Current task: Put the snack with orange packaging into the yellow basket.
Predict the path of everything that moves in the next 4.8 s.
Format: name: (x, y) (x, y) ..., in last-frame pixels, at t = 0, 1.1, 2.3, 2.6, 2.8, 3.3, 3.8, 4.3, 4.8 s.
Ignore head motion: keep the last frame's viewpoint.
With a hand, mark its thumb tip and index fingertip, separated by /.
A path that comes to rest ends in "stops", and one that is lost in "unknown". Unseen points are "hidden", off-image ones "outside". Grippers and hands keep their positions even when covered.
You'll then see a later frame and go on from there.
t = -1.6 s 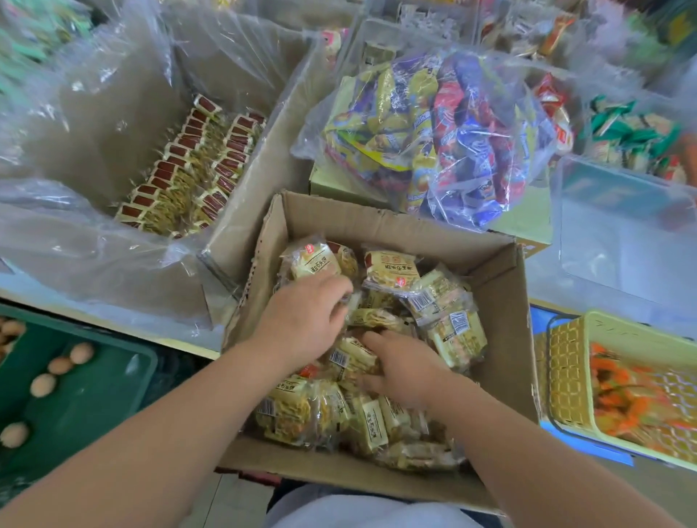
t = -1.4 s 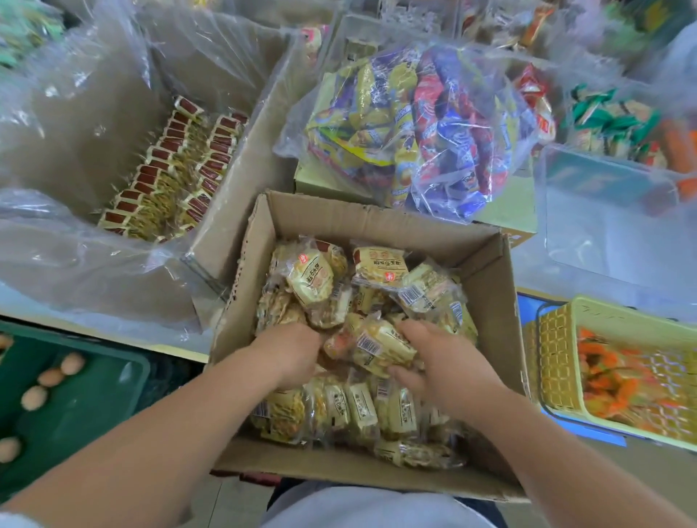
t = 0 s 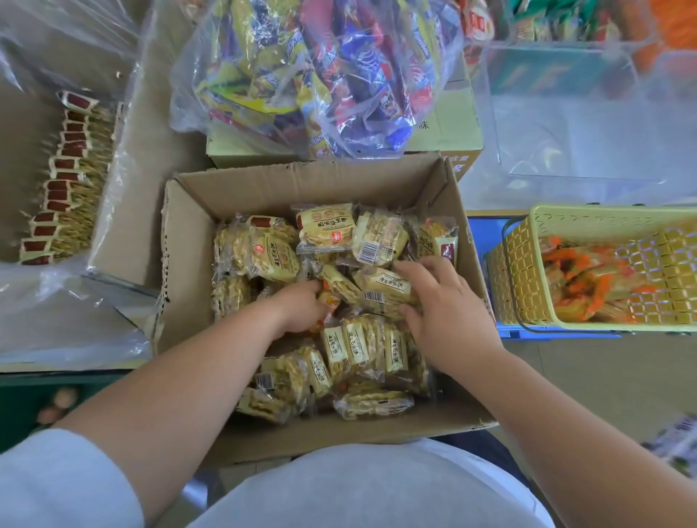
bunch of orange snack packets: (328, 302) (270, 301) (243, 347) (235, 343) (237, 340) stops
bunch of orange snack packets: hidden hidden (334, 407) (334, 407) (343, 401) (352, 395) (346, 390) (341, 394) (336, 398)
clear cracker packet: hidden (356, 379) (328, 300) (270, 232) stops
left hand: (327, 304)/(320, 281) (290, 312)/(281, 292) (255, 374)/(254, 339) (251, 361)/(244, 330) (254, 356)/(241, 324) (256, 351)/(243, 324) (254, 350)/(241, 323) (255, 352)/(241, 325) (263, 350)/(247, 323)
right hand: (403, 304)/(396, 262) (352, 325)/(319, 292) (319, 286)/(316, 270) (321, 298)/(320, 296) (359, 393)/(372, 381) (368, 395)/(360, 350) (344, 386)/(361, 371) (349, 409)/(363, 384) (347, 419)/(341, 380)

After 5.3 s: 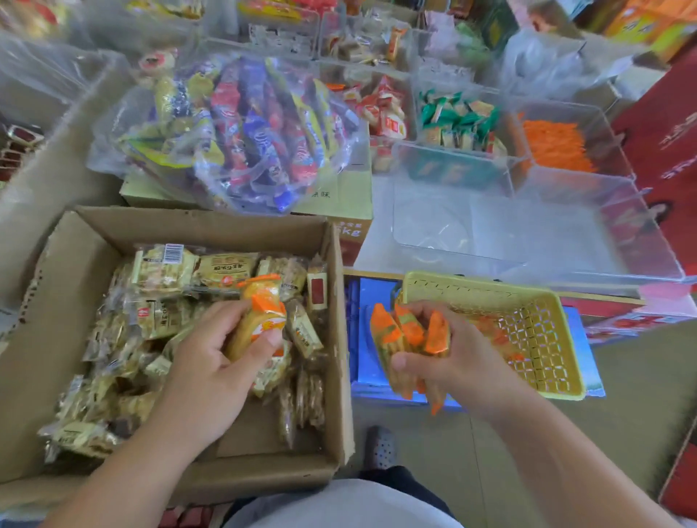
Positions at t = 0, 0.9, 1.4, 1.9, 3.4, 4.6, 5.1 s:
bunch of orange snack packets: (258, 319) (457, 324) (441, 329) hidden hidden hidden hidden
bunch of orange snack packets: (411, 348) (520, 355) (532, 358) hidden hidden hidden hidden
orange snack packet: hidden hidden hidden hidden (99, 441) (201, 444) (149, 436)
clear cracker packet: hidden hidden hidden hidden (238, 263) (285, 269) (285, 269)
left hand: (275, 333)/(273, 307) (475, 340)/(460, 319) (455, 351)/(447, 321) (294, 371)/(273, 359) (14, 418)/(18, 387) (204, 449)/(201, 426) (157, 447)/(143, 433)
right hand: (388, 364)/(391, 326) (506, 378)/(489, 343) (516, 365)/(502, 344) (401, 366)/(393, 345) (201, 294)/(223, 268) (243, 415)/(255, 398) (223, 394)/(234, 385)

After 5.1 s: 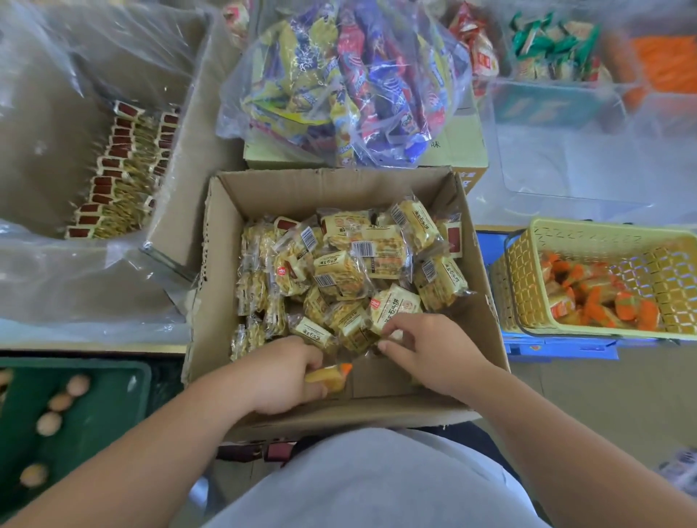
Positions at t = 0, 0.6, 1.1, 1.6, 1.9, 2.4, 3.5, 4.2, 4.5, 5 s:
orange snack packet: (328, 378) (172, 303) (182, 306) (210, 304) (244, 310) (244, 306) (290, 293) (515, 262) (608, 277) (623, 280)
orange snack packet: hidden (164, 335) (175, 336) (182, 319) (207, 312) (215, 319) (268, 307) (505, 282) (556, 276) (540, 277)
clear cracker packet: (416, 223) (416, 223) (416, 223) (410, 220) (393, 227) hidden hidden hidden hidden hidden
left hand: (328, 388)/(314, 376) (176, 311)/(178, 309) (180, 313)/(182, 311) (210, 314)/(200, 307) (242, 318)/(227, 318) (247, 317)/(231, 311) (292, 296)/(283, 292) (581, 280)/(575, 254) (602, 279)/(604, 263) (599, 285)/(585, 259)
right hand: (381, 341)/(383, 334) (284, 316)/(239, 297) (321, 355)/(301, 353) (382, 262)/(407, 218) (380, 239)/(406, 248) (277, 355)/(283, 293) (350, 373)/(356, 301) (551, 271)/(529, 271) (641, 276)/(636, 274) (613, 284)/(609, 257)

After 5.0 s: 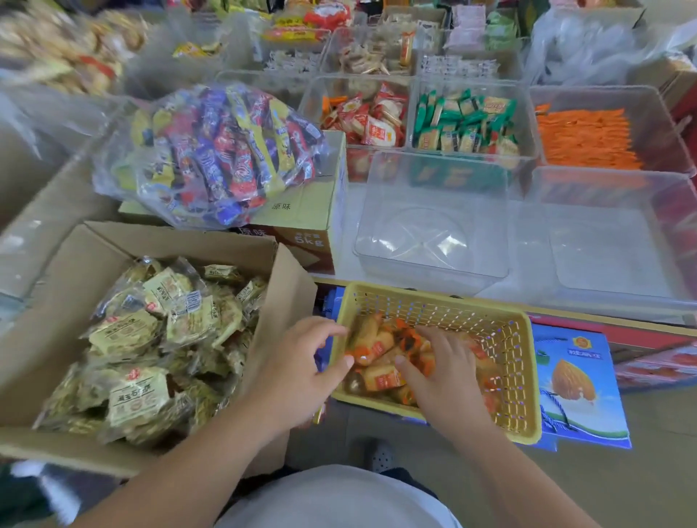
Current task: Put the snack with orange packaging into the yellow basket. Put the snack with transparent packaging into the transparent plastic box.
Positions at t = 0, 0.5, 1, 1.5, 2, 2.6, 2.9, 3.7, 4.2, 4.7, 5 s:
clear cracker packet: (193, 318) (193, 318) (193, 318) (192, 319) (211, 315) (237, 324) (277, 305) (366, 277) (425, 225) (383, 255) (379, 267)
clear cracker packet: (138, 397) (141, 393) (135, 391) (131, 338) (93, 355) (124, 324) (187, 312) (333, 290) (346, 256) (347, 250) (342, 249)
clear cracker packet: hidden hidden hidden (121, 366) (109, 339) (158, 303) (186, 282) hidden hidden hidden hidden
left hand: (350, 356)/(349, 328) (133, 393)/(123, 356) (133, 402)/(116, 384) (124, 334)/(125, 319) (100, 368)/(66, 363) (121, 317)/(114, 285) (177, 315)/(178, 294) (339, 287)/(327, 281) (347, 256)/(335, 251) (349, 249)/(336, 247) (345, 247)/(331, 251)
right hand: (396, 358)/(412, 329) (179, 373)/(195, 353) (143, 391)/(178, 372) (156, 343)/(171, 299) (190, 327)/(190, 299) (215, 305)/(226, 294) (272, 290)/(274, 267) (380, 261)/(373, 258) (429, 223)/(426, 214) (389, 247)/(379, 244) (377, 251)/(374, 257)

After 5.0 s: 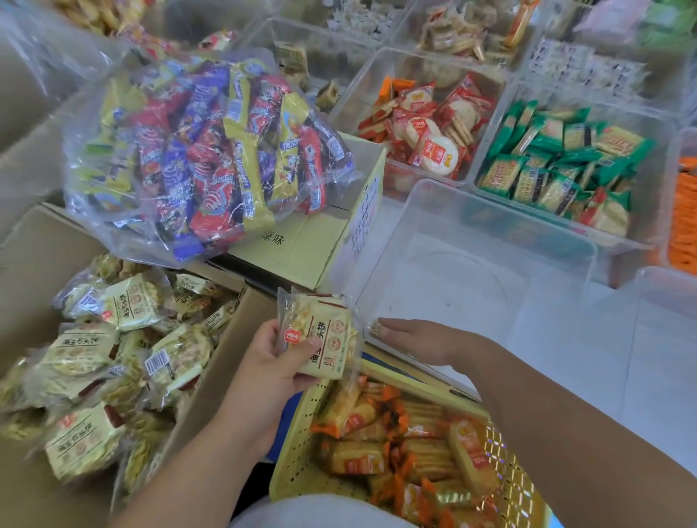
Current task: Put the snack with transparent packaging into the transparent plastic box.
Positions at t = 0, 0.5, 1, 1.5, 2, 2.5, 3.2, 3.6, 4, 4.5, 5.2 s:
clear cracker packet: (380, 331) (393, 340) (403, 345) (412, 350) (422, 355) stops
clear cracker packet: (319, 336) (314, 346) (349, 348) (381, 354) (421, 293) (385, 317) (411, 335) (430, 349) (430, 349) (430, 349) hidden
clear cracker packet: hidden hidden (299, 341) (338, 372) (312, 355) (304, 351) (416, 321) (444, 289) (423, 327) (416, 333) hidden
left hand: (317, 344)/(308, 326) (306, 358)/(302, 335) (326, 364)/(324, 330) (339, 357)/(352, 345) (288, 346)/(303, 329) (279, 345)/(295, 329) (399, 317)/(421, 309) (382, 311)/(353, 281) (390, 327)/(386, 307) (390, 333)/(390, 289) (216, 403)/(222, 366)
right hand: (377, 325)/(377, 318) (387, 320)/(393, 312) (347, 372)/(379, 310) (359, 380)/(386, 320) (429, 293)/(422, 296) (377, 321)/(384, 297) (409, 338)/(412, 293) (467, 285)/(454, 275) (425, 316)/(416, 314) (419, 333)/(412, 313) (322, 353)/(339, 296)

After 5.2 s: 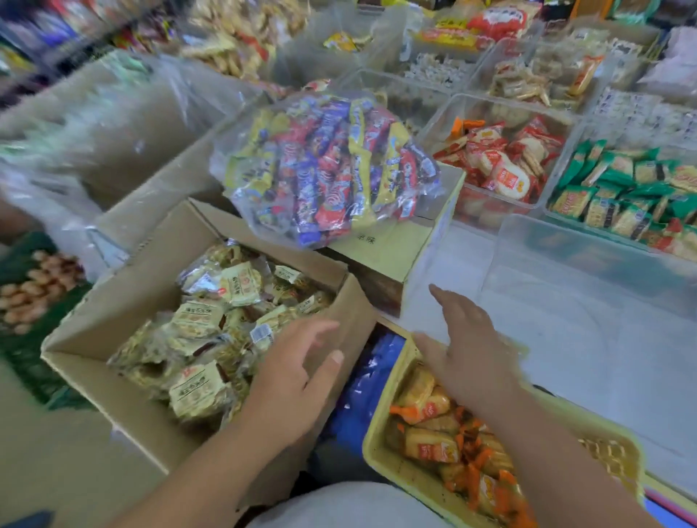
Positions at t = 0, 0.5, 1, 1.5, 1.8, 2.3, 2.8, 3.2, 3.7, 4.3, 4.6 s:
bunch of clear cracker packets: (198, 391) (183, 390) (177, 394) (168, 332) (172, 343) (170, 353) (92, 367) (258, 402) (510, 359) (528, 300) (503, 296)
clear cracker packet: hidden hidden hidden hidden hidden hidden hidden hidden (492, 347) (564, 295) (524, 305)
left hand: (337, 352)/(341, 324) (199, 383)/(192, 355) (209, 407)/(218, 361) (206, 324)/(195, 296) (210, 343)/(203, 294) (208, 347)/(210, 319) (144, 360)/(161, 322) (304, 374)/(305, 354) (452, 327)/(465, 347) (474, 291)/(490, 290) (447, 289)/(455, 295)
right hand: (416, 329)/(431, 285) (231, 401)/(251, 371) (237, 394)/(263, 366) (240, 393)/(267, 367) (241, 391)/(268, 369) (238, 392)/(266, 370) (179, 385)/(220, 319) (299, 462)/(294, 373) (489, 382)/(481, 346) (604, 290)/(573, 285) (543, 297)/(526, 300)

